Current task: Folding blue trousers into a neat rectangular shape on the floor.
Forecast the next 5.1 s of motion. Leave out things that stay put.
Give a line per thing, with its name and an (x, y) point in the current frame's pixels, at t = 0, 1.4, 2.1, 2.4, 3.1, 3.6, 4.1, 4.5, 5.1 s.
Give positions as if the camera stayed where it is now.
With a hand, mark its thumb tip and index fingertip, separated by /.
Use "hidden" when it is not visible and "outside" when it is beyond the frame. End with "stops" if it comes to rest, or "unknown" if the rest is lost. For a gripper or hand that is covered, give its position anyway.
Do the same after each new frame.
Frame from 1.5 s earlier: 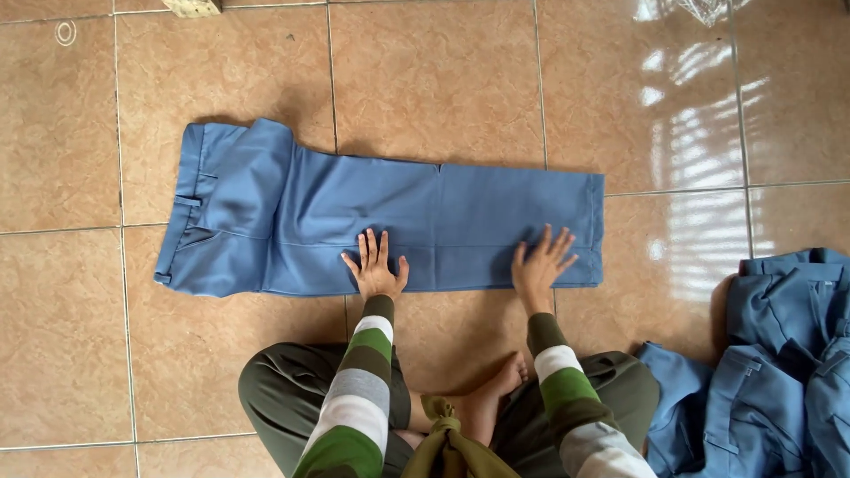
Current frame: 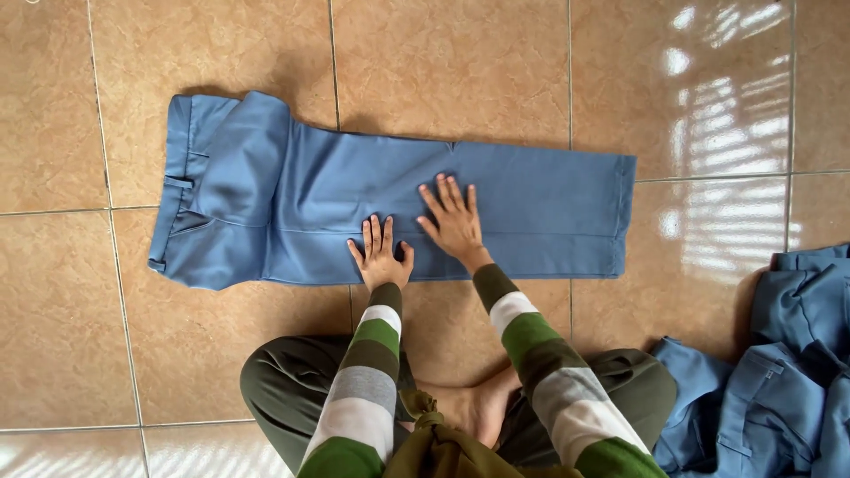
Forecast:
blue trousers: (382, 202) (382, 202) (349, 202) (344, 201) (368, 204) (396, 203) (367, 196) (362, 195) (374, 194)
left hand: (401, 243)/(390, 215) (400, 241)/(389, 213) (401, 242)/(389, 214) (399, 242)/(387, 215) (359, 252)/(329, 225) (387, 280)/(343, 232) (379, 270)/(343, 230) (367, 248)/(351, 227) (373, 249)/(350, 227)
right hand: (418, 218)/(421, 186) (579, 218)/(615, 209) (489, 222)/(512, 206) (464, 227)/(481, 202) (526, 235)/(542, 212) (561, 233)/(579, 213) (407, 223)/(422, 202) (354, 250)/(360, 221) (492, 248)/(516, 220)

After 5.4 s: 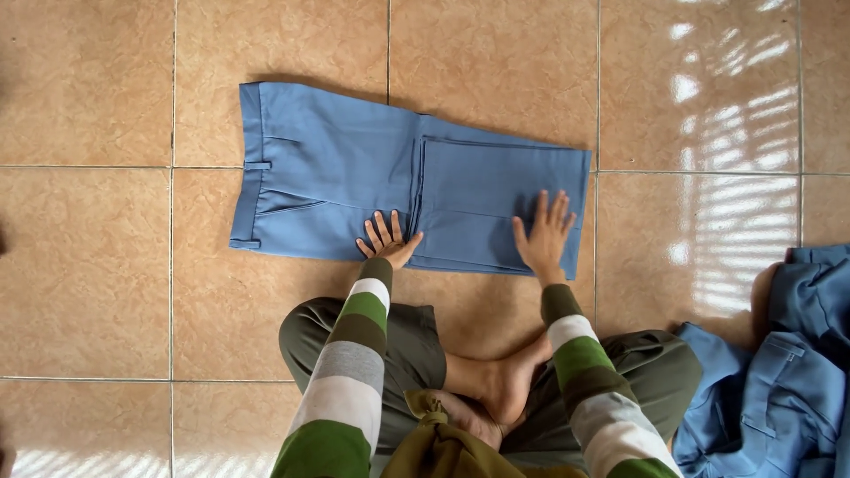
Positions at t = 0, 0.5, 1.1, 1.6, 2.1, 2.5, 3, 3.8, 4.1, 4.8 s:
blue trousers: (406, 183) (406, 183) (406, 183) (406, 183) (410, 182) (384, 179) (417, 189) (488, 195) (475, 193) (448, 183)
left hand: (418, 234)/(390, 211) (421, 241)/(392, 212) (423, 241)/(394, 211) (422, 240)/(393, 210) (425, 237)/(395, 209) (425, 234)/(393, 205) (467, 251)/(435, 223) (418, 231)/(393, 196) (402, 209)/(396, 193) (373, 196)/(355, 173)
right hand: (514, 217)/(544, 190) (473, 209)/(477, 179) (481, 228)/(494, 198) (541, 225)/(594, 213) (542, 214)/(570, 195) (475, 229)/(483, 194) (517, 238)/(527, 204) (596, 238)/(611, 209) (543, 188)/(562, 166) (421, 224)/(421, 189)

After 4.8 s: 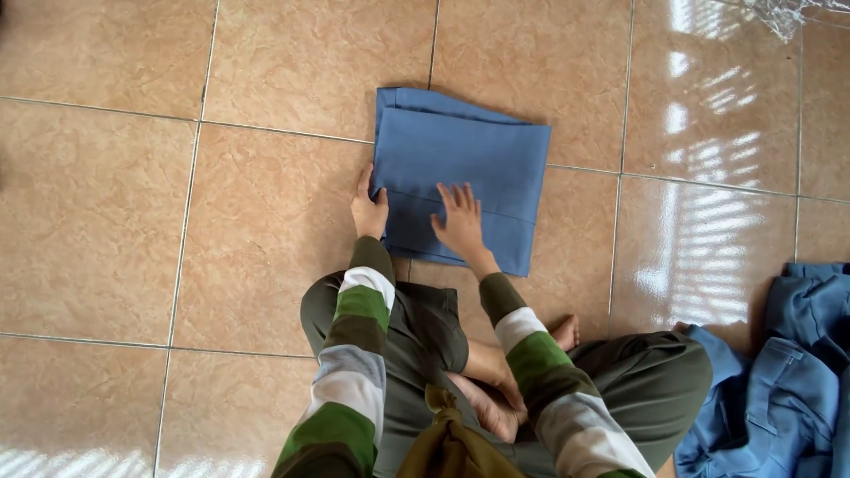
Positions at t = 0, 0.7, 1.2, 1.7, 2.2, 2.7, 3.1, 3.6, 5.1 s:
blue trousers: (458, 181) (480, 174) (498, 190) stops
left hand: (385, 186)/(370, 160) (443, 212)/(436, 182) (449, 214)/(452, 180) (470, 218)/(469, 190) (459, 217)/(459, 188) (459, 216)/(456, 187) (457, 218)/(456, 189) (456, 215)/(454, 187) (486, 199)/(477, 171)
right hand: (433, 216)/(438, 181) (472, 229)/(500, 194) (494, 225)/(511, 195) (487, 219)/(511, 200) (495, 216)/(506, 190) (516, 206)/(538, 181) (495, 216)/(506, 191) (539, 215)/(572, 211) (491, 209)/(508, 181)

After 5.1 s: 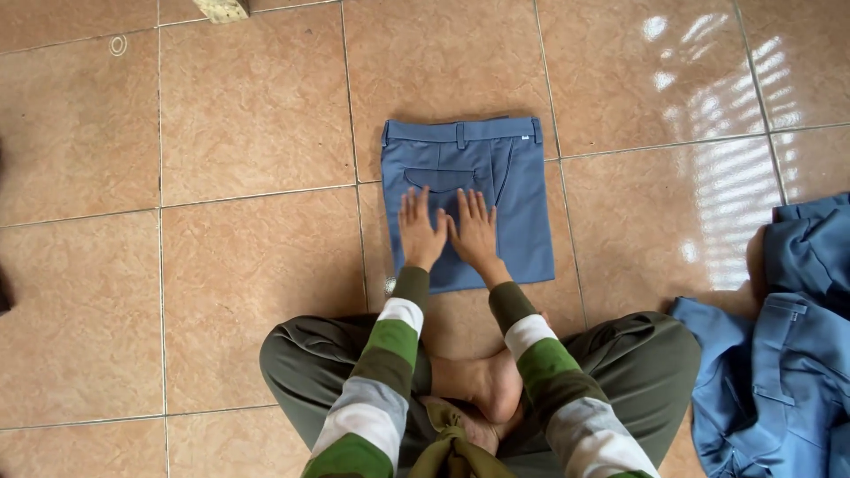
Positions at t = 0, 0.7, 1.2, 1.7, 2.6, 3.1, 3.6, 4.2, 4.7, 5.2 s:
blue trousers: (466, 203) (466, 203) (466, 203) (467, 200) (401, 171) (210, 295) (200, 464) outside stops
left hand: (442, 211)/(427, 187) (443, 197)/(422, 171) (427, 202)/(397, 177) (425, 204)/(401, 204) (330, 179)/(337, 182) (149, 347)/(159, 340) outside outside stops
right hand: (449, 220)/(461, 189) (500, 195)/(519, 169) (510, 194)/(537, 170) (495, 193)/(519, 194) (442, 156)/(463, 142) (232, 262)/(258, 237) (195, 419)/(197, 385) (222, 476)/(200, 457) (220, 444)/(204, 410) (220, 472)/(196, 448)

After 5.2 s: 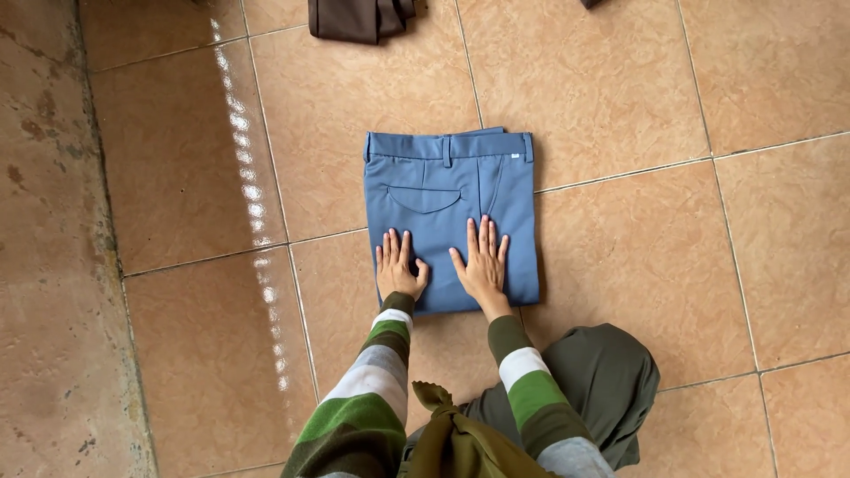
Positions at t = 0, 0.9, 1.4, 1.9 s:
left hand: (419, 262)/(406, 230) (418, 261)/(406, 229) (423, 262)/(412, 228) (537, 239)/(519, 205)
right hand: (452, 249)/(470, 219) (461, 258)/(486, 221) (476, 259)/(495, 224) (611, 284)/(658, 260)

